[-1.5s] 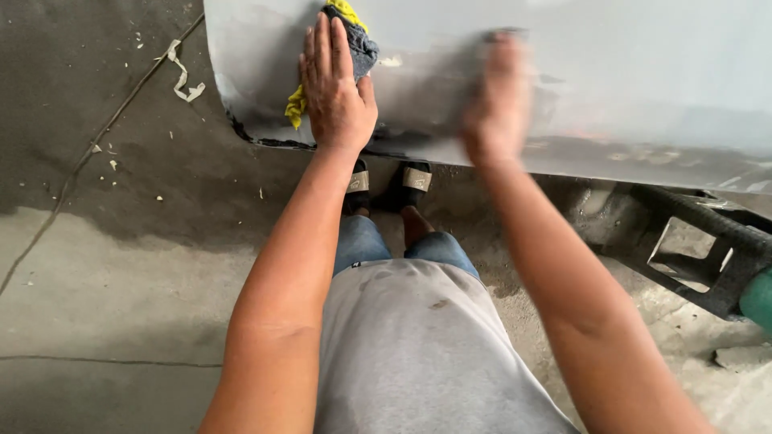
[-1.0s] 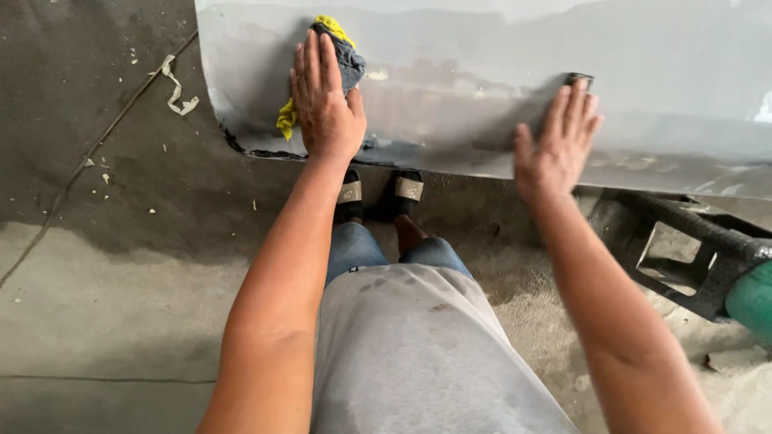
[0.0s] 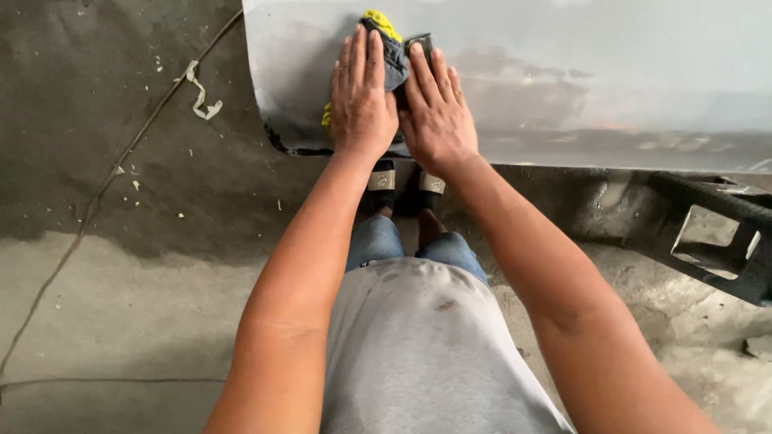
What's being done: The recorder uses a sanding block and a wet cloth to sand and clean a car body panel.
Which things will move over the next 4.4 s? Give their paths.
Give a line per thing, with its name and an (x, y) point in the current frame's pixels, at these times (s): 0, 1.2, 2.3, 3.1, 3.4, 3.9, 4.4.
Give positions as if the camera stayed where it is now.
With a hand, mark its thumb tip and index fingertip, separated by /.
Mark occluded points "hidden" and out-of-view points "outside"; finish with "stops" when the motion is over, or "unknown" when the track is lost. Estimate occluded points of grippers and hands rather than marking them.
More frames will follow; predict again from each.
small dark sanding block: (421, 55) (426, 74) (414, 77) (538, 76) (628, 69) (578, 72) (468, 73)
grey and yellow cloth: (379, 59) (372, 75) (373, 77) (416, 66) (412, 68) (410, 68) (404, 71)
left hand: (380, 88)/(370, 31) (394, 94)/(371, 54) (392, 93)/(375, 56) (434, 83)/(417, 46) (431, 81)/(412, 47) (426, 82)/(408, 48) (423, 82)/(403, 51)
right hand: (405, 104)/(415, 57) (412, 125)/(427, 76) (409, 127)/(419, 76) (516, 130)/(525, 78) (570, 110)/(626, 58) (547, 128)/(566, 70) (457, 131)/(457, 83)

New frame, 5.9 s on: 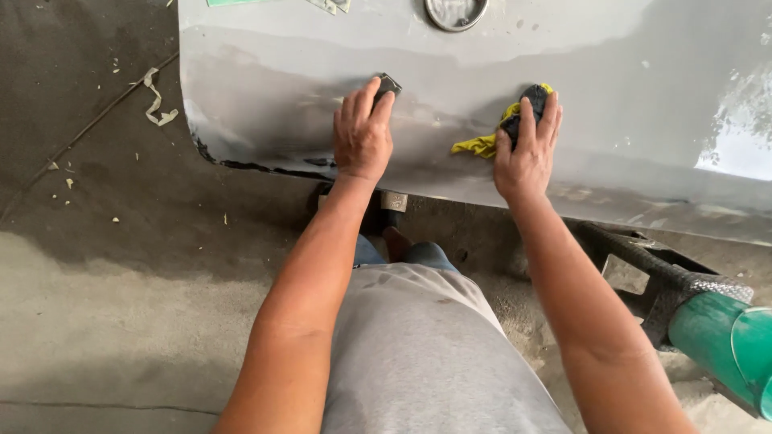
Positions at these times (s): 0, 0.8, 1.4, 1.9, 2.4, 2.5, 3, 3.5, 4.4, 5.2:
small dark sanding block: (382, 93) (323, 80) (426, 90) (363, 80) (294, 78) (382, 92) (225, 77) (224, 83) (224, 88) (310, 86)
grey and yellow cloth: (522, 118) (527, 115) (523, 113) (523, 116) (522, 114) (506, 115) (450, 102) (346, 121) (414, 137) (519, 149)
left hand: (383, 112)/(387, 91) (379, 113)/(333, 73) (459, 141)/(429, 85) (412, 118)/(367, 75) (353, 104)/(298, 71) (429, 138)/(382, 80) (267, 117)/(227, 77) (263, 126)/(232, 81) (267, 130)/(231, 90) (352, 114)/(311, 78)
right hand: (500, 135)/(525, 99) (506, 132)/(527, 98) (505, 132)/(524, 98) (504, 133)/(520, 99) (498, 131)/(522, 96) (485, 134)/(506, 96) (440, 132)/(455, 87) (355, 152)/(342, 107) (418, 168)/(415, 122) (502, 172)/(525, 136)

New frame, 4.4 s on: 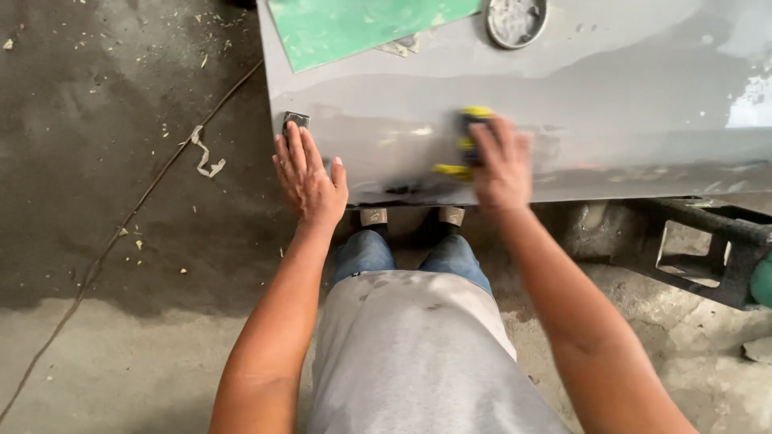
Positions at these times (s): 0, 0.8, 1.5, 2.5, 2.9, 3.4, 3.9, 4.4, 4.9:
small dark sanding block: (296, 129) (376, 112) (553, 127) (333, 114) (303, 108) (308, 96) (326, 131) (356, 139) (316, 111)
grey and yellow cloth: (476, 141) (583, 134) (578, 135) (547, 98) (343, 121) (479, 124) stops
left hand: (338, 160)/(302, 129) (416, 130)/(377, 104) (551, 165)/(549, 114) (368, 146)/(335, 112) (331, 148)/(306, 109) (345, 131)/(312, 95) (361, 170)/(329, 131) (383, 181)/(357, 137) (326, 137)/(323, 108)
right hand: (483, 170)/(477, 126) (567, 159)/(590, 120) (567, 168)/(583, 127) (537, 124)/(556, 84) (351, 147)/(337, 109) (476, 152)/(476, 110) (473, 147)/(477, 107) (468, 149)/(471, 110) (471, 156)/(475, 113)

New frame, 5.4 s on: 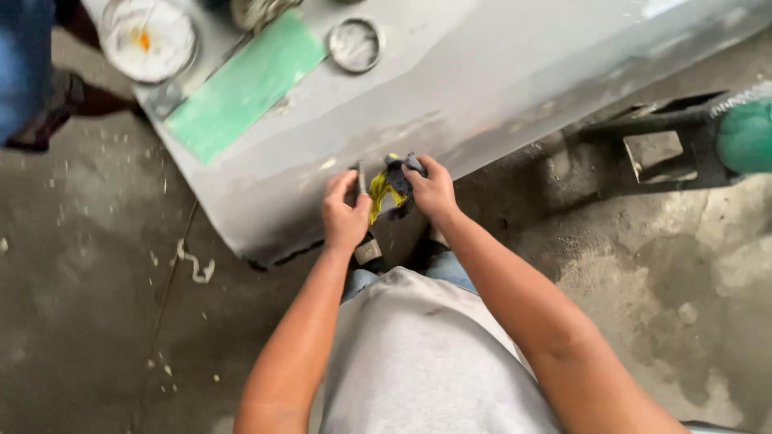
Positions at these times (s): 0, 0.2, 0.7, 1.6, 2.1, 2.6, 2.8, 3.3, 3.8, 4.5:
small dark sanding block: (361, 181) (423, 174) (590, 204) (759, 290) outside outside outside outside outside outside
grey and yellow cloth: (393, 184) (426, 191) (522, 215) (643, 293) (685, 257) (702, 247) (728, 238) outside outside outside
left hand: (363, 194)/(354, 171) (420, 191)/(422, 168) (577, 223)/(594, 200) (749, 300)/(763, 285) outside outside outside outside outside outside
right hand: (405, 169)/(408, 163) (451, 176)/(444, 174) (615, 223)/(618, 208) outside outside outside outside outside outside outside

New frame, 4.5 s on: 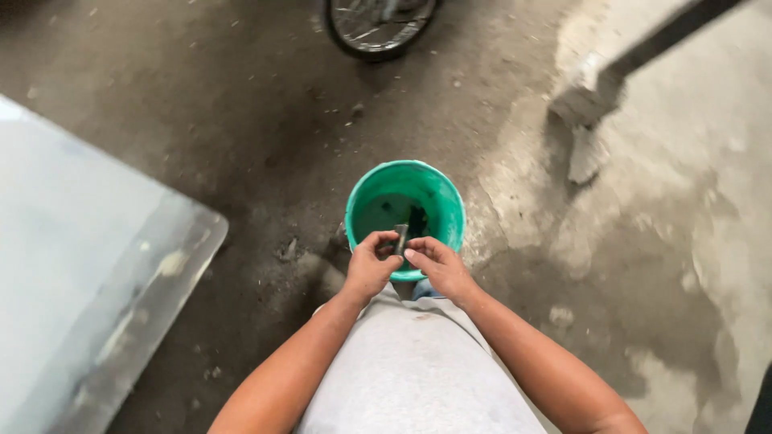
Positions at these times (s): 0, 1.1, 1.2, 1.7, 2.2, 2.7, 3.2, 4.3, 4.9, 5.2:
small dark sanding block: (401, 240) (440, 218) (441, 216) (441, 217) (413, 213) (407, 211) (409, 213) (397, 223) (387, 213) (400, 209)
grey and yellow cloth: (413, 222) (413, 222) (413, 222) (413, 222) (413, 222) (419, 223) (420, 217) (411, 213) (368, 203) (368, 203)
left hand: (399, 256)/(396, 235) (430, 220)/(432, 220) (430, 218)/(432, 217) (428, 219)/(432, 218) (415, 219)/(409, 216) (412, 216)/(405, 212) (416, 217)/(408, 214) (398, 219)/(398, 222) (392, 220)/(385, 218) (407, 215)/(399, 213)
right hand: (409, 256)/(405, 248) (449, 214)/(437, 212) (451, 213)/(438, 211) (450, 212)/(438, 211) (422, 217)/(417, 213) (423, 226)/(421, 226) (436, 221)/(439, 217) (402, 200)/(401, 196) (412, 222)/(405, 213) (418, 227)/(419, 225)

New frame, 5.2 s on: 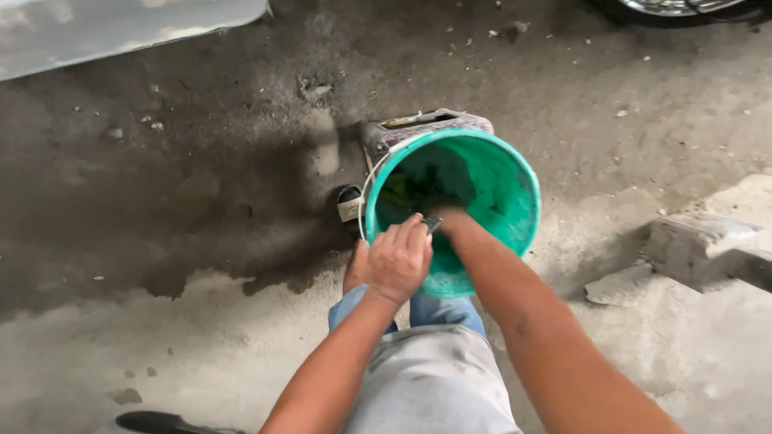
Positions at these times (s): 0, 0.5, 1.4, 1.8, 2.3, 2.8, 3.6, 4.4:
small dark sanding block: (429, 225) (421, 213) (452, 239) (362, 210) (75, 80) outside outside outside
grey and yellow cloth: (413, 195) (452, 249) (464, 252) (376, 241) outside outside outside outside
left hand: (428, 241)/(424, 229) (422, 224)/(416, 213) (452, 246)/(443, 237) (358, 211)/(356, 204) (46, 69)/(63, 72) outside outside outside
right hand: (425, 220)/(428, 216) (460, 260)/(461, 245) (478, 212)/(471, 201) (411, 204)/(421, 187) outside outside outside outside

